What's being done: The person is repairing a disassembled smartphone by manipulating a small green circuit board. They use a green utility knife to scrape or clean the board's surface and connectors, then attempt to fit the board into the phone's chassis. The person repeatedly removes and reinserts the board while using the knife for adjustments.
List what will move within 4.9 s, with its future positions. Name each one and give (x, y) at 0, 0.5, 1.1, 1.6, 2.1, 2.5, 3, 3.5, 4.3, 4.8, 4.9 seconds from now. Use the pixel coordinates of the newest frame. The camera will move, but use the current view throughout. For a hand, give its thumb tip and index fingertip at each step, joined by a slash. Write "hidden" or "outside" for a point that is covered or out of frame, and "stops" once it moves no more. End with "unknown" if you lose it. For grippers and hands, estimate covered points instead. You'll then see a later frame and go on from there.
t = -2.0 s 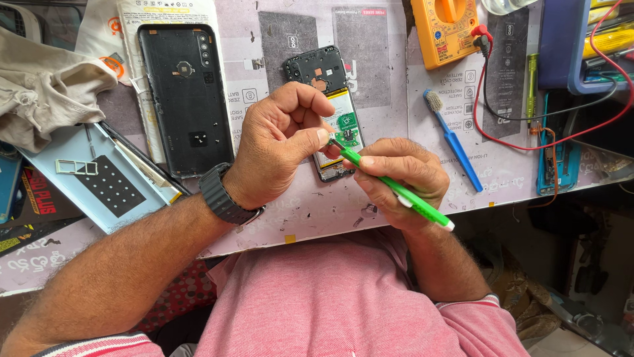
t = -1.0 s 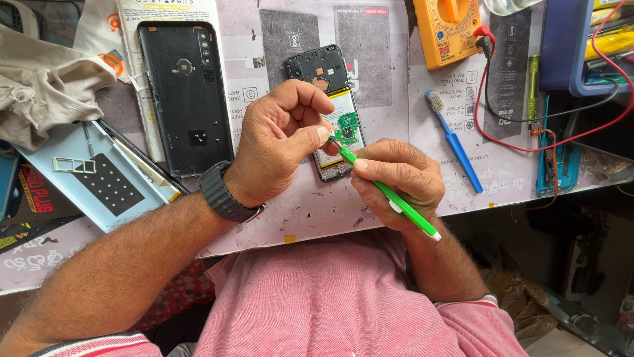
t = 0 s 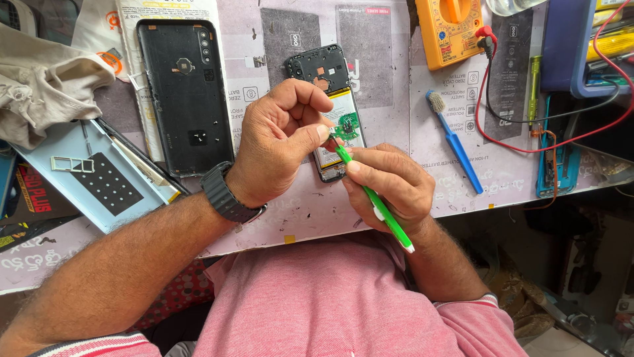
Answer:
small green circuit board: (344, 132) (346, 132) (344, 135) (351, 139) (356, 150) stops
green utility knife: (375, 199) (405, 195) (400, 166) (414, 116) stops
left hand: (325, 128)/(330, 107) (327, 130)/(333, 111) (325, 130)/(331, 111) (335, 135)/(341, 117) (340, 140)/(348, 120) (342, 142)/(349, 120) (342, 144)/(350, 123) stops
right hand: (346, 175)/(352, 165) (379, 182)/(399, 164) (386, 149)/(382, 133) (375, 156)/(378, 128) (382, 151)/(373, 137) (380, 151)/(372, 138) (375, 154)/(370, 138) (371, 165)/(370, 138) stops

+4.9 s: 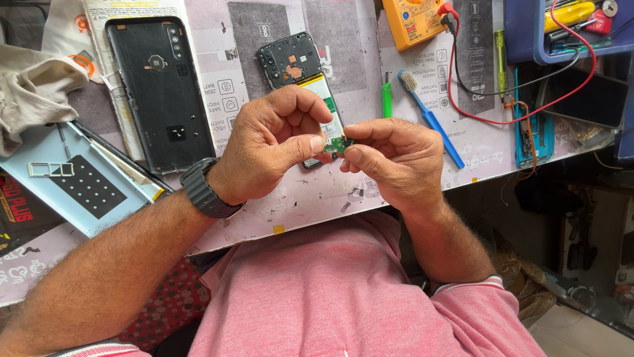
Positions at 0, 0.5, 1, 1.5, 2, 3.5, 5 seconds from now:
small green circuit board: (337, 145) (322, 132) (319, 121) (317, 129) (321, 136) stops
green utility knife: (387, 104) (387, 104) (402, 183) (369, 203) (358, 201) (363, 196) (363, 194)
left hand: (320, 140)/(326, 119) (306, 132)/(309, 113) (300, 120)/(305, 112) (300, 124)/(301, 120) (304, 134)/(309, 125) (303, 140)/(311, 127) (301, 140)/(310, 126)
right hand: (352, 152)/(352, 130) (383, 129)/(401, 93) (392, 187)/(393, 154) (337, 186)/(345, 180) (334, 199)/(336, 192) (338, 187)/(341, 183) (338, 186)/(341, 182)

